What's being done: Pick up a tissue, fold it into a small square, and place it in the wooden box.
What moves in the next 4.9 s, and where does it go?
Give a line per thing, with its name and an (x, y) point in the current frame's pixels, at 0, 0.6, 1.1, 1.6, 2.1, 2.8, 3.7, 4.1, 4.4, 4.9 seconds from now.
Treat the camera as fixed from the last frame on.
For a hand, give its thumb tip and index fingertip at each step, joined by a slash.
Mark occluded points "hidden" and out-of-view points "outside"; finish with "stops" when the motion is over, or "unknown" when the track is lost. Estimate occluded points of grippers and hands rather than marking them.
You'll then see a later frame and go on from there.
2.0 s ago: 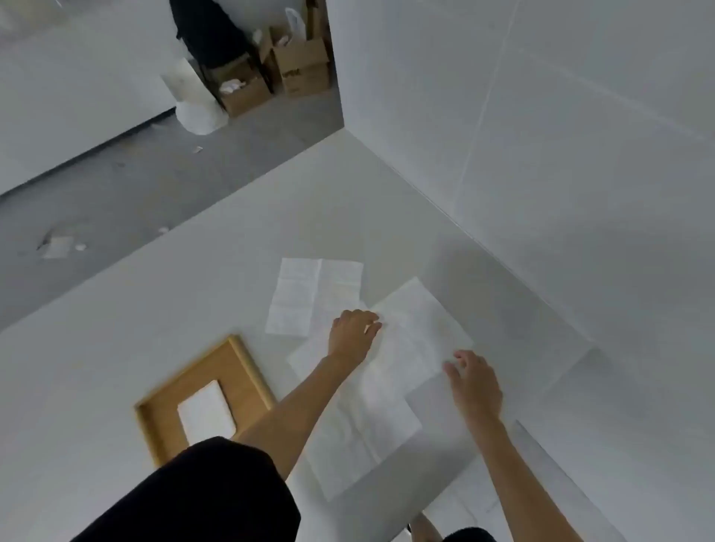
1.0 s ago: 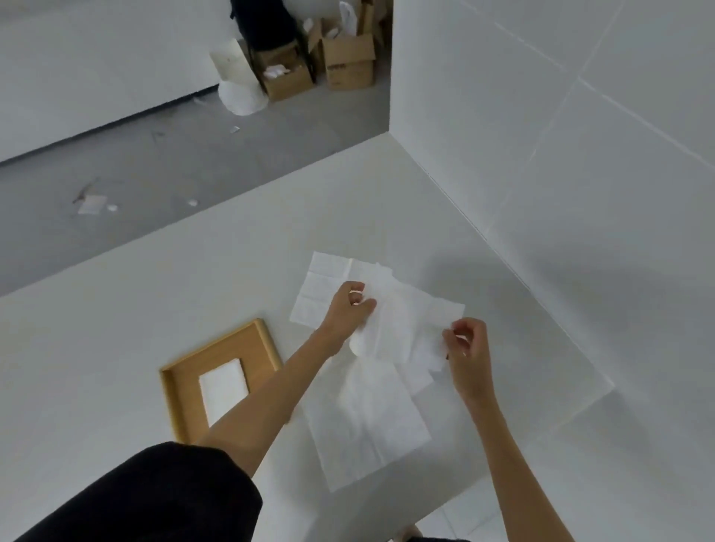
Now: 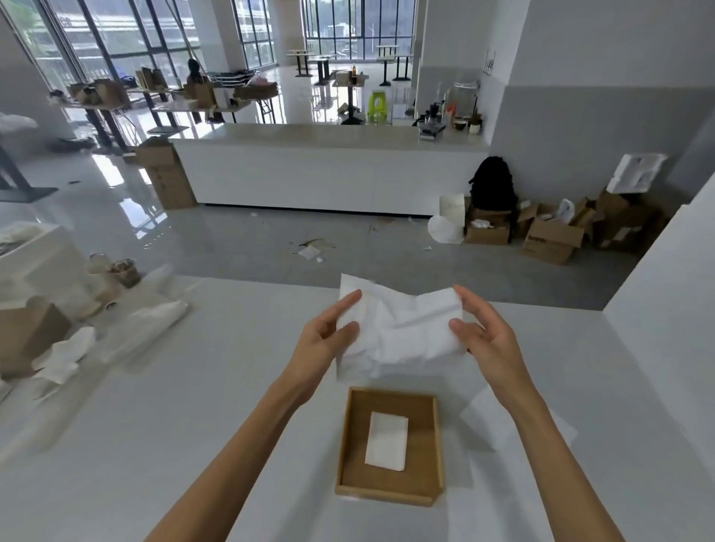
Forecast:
white tissue: (402, 327) (421, 292) (414, 288) (414, 294) (442, 294) (412, 288) (406, 271) (420, 273) (418, 264) (422, 259)
left hand: (356, 325)/(360, 292) (368, 299)/(351, 252) (359, 268)/(365, 249) (345, 285)/(359, 283) (430, 278)/(433, 283) (388, 266)/(400, 271) (382, 246)/(385, 249) (398, 282)/(401, 248) (399, 272)/(405, 248) (396, 247)/(397, 254)
right hand: (451, 317)/(457, 284) (478, 297)/(505, 251) (472, 264)/(471, 244) (471, 267)/(463, 264) (441, 226)/(424, 221) (436, 267)/(432, 263) (430, 254)/(432, 230) (445, 251)/(437, 241) (430, 275)/(428, 250) (443, 246)/(437, 238)

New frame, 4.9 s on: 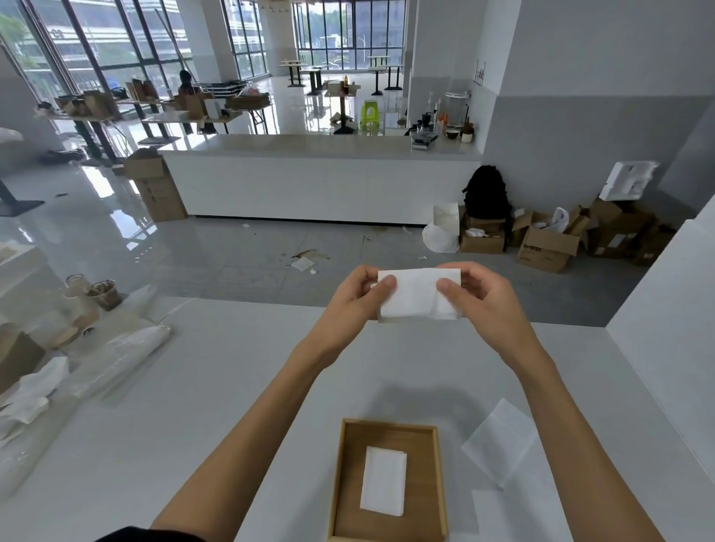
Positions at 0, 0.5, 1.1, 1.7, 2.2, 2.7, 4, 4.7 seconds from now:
white tissue: (418, 294) (422, 291) (421, 302) (399, 316) (397, 345) (391, 335) (403, 332) (414, 337)
left hand: (389, 281)/(390, 288) (389, 295)/(397, 273) (394, 309)/(400, 270) (378, 301)/(387, 317) (370, 321)/(373, 333) (362, 319)/(367, 326) (371, 331)/(387, 311) (367, 317)/(380, 323)
right hand: (441, 281)/(435, 271) (449, 287)/(448, 258) (451, 290)/(446, 261) (405, 337)/(419, 272) (412, 336)/(430, 293) (412, 335)/(417, 332) (428, 332)/(431, 298) (450, 332)/(447, 338)

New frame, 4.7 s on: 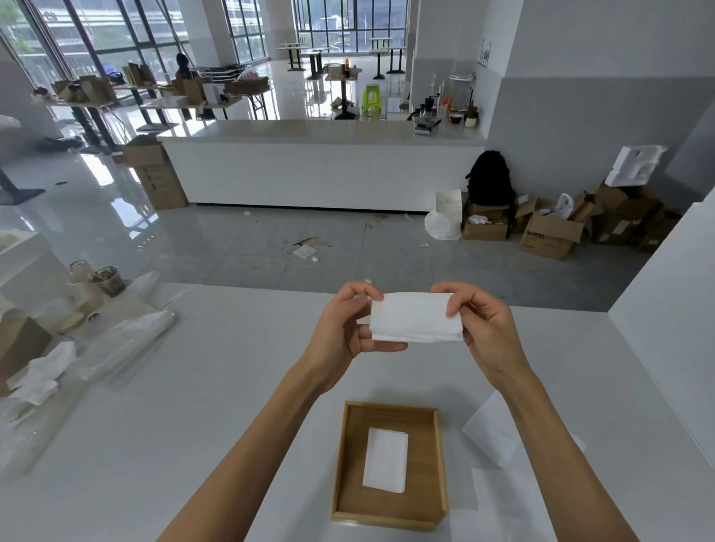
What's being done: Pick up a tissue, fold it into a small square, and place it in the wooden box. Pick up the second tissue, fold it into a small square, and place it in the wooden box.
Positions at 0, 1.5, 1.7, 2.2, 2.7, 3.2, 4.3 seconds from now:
white tissue: (416, 316) (386, 448) (385, 462) (390, 462) (389, 463) (386, 457) (386, 457)
white tissue: (492, 527) (492, 527) (492, 527) (492, 527) (492, 527) (492, 527) outside
left hand: (369, 297)/(383, 303) (374, 450)/(375, 419) (370, 462)/(379, 443) (376, 460)/(374, 431) (375, 466)/(373, 433) (409, 478)/(411, 452) outside/(531, 533)
right hand: (452, 312)/(449, 317) (398, 454)/(393, 435) (394, 464)/(388, 449) (398, 463)/(396, 451) (403, 468)/(398, 450) (471, 484)/(471, 469) outside

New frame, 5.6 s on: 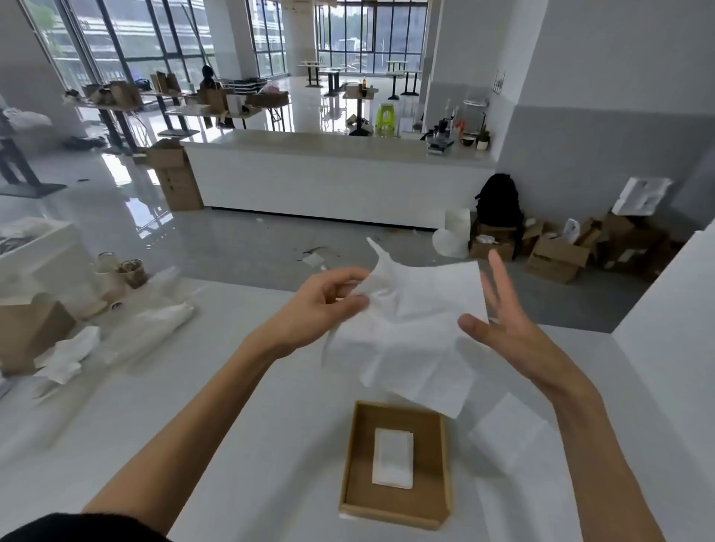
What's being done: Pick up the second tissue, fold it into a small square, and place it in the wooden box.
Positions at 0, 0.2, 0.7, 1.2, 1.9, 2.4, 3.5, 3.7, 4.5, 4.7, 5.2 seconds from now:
white tissue: (408, 330) (397, 327) (391, 292) (403, 323) (475, 296) (475, 285) (447, 286) (440, 274) (453, 268) (458, 270) (466, 272)
left hand: (367, 297)/(383, 283) (403, 286)/(432, 281) (352, 247)/(370, 225) (340, 282)/(360, 284) (375, 269)/(394, 271) (382, 253)/(401, 249) (429, 247)/(434, 261) (418, 249)/(425, 270) (421, 255)/(428, 255) (425, 249)/(425, 232) (439, 273)/(445, 248)
right hand: (457, 313)/(485, 249) (428, 306)/(425, 241) (430, 318)/(399, 308) (439, 296)/(432, 285) (533, 277)/(531, 284) (543, 249)/(535, 247) (510, 216)/(491, 210) (467, 268)/(474, 243) (478, 261)/(479, 258) (482, 248)/(482, 242) (482, 278)/(484, 241)

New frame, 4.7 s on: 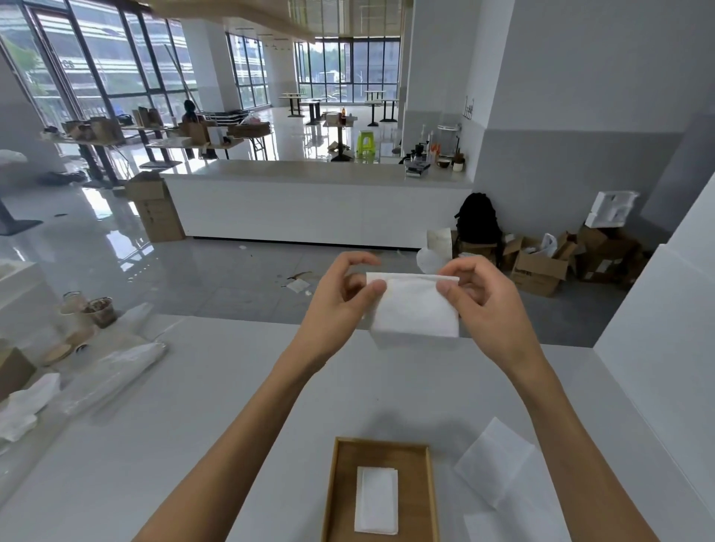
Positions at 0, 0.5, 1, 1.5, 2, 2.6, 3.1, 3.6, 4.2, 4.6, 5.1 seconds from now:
white tissue: (413, 306) (421, 308) (416, 308) (413, 302) (416, 305) (388, 302) (388, 358) (371, 432) (379, 496) stops
left hand: (382, 283)/(381, 266) (399, 307)/(404, 281) (390, 303)/(394, 290) (380, 285)/(385, 290) (388, 302)/(382, 273) (369, 309)/(376, 281) (361, 393)/(352, 353) (363, 438)/(356, 405) (362, 518)/(366, 472) stops
right hand: (440, 279)/(439, 274) (439, 313)/(441, 272) (438, 308)/(440, 278) (445, 290)/(435, 283) (447, 283)/(446, 258) (461, 283)/(442, 282) (393, 334)/(383, 339) (378, 445)/(397, 404) (390, 512)/(386, 484) (390, 512)/(388, 487) (389, 518)/(391, 481)

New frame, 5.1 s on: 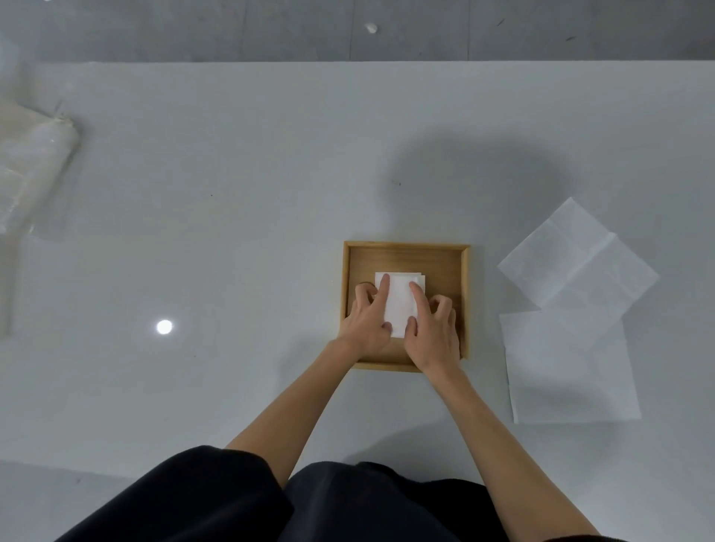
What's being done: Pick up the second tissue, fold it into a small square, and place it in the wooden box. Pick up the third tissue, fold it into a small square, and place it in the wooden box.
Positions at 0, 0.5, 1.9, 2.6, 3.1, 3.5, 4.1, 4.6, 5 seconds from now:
white tissue: (579, 272) (579, 272) outside (583, 467) (518, 441) (549, 417) outside (619, 510) (508, 487)
left hand: (387, 326)/(383, 274) (493, 286)/(488, 293) (638, 201)/(602, 172) (424, 362)/(348, 228) (302, 330)/(311, 319) (335, 298)/(345, 285) (518, 447)/(458, 258) (583, 426)/(586, 347) (395, 396)/(468, 366)
right hand: (413, 322)/(417, 286) (606, 317)/(603, 313) outside outside outside outside unknown

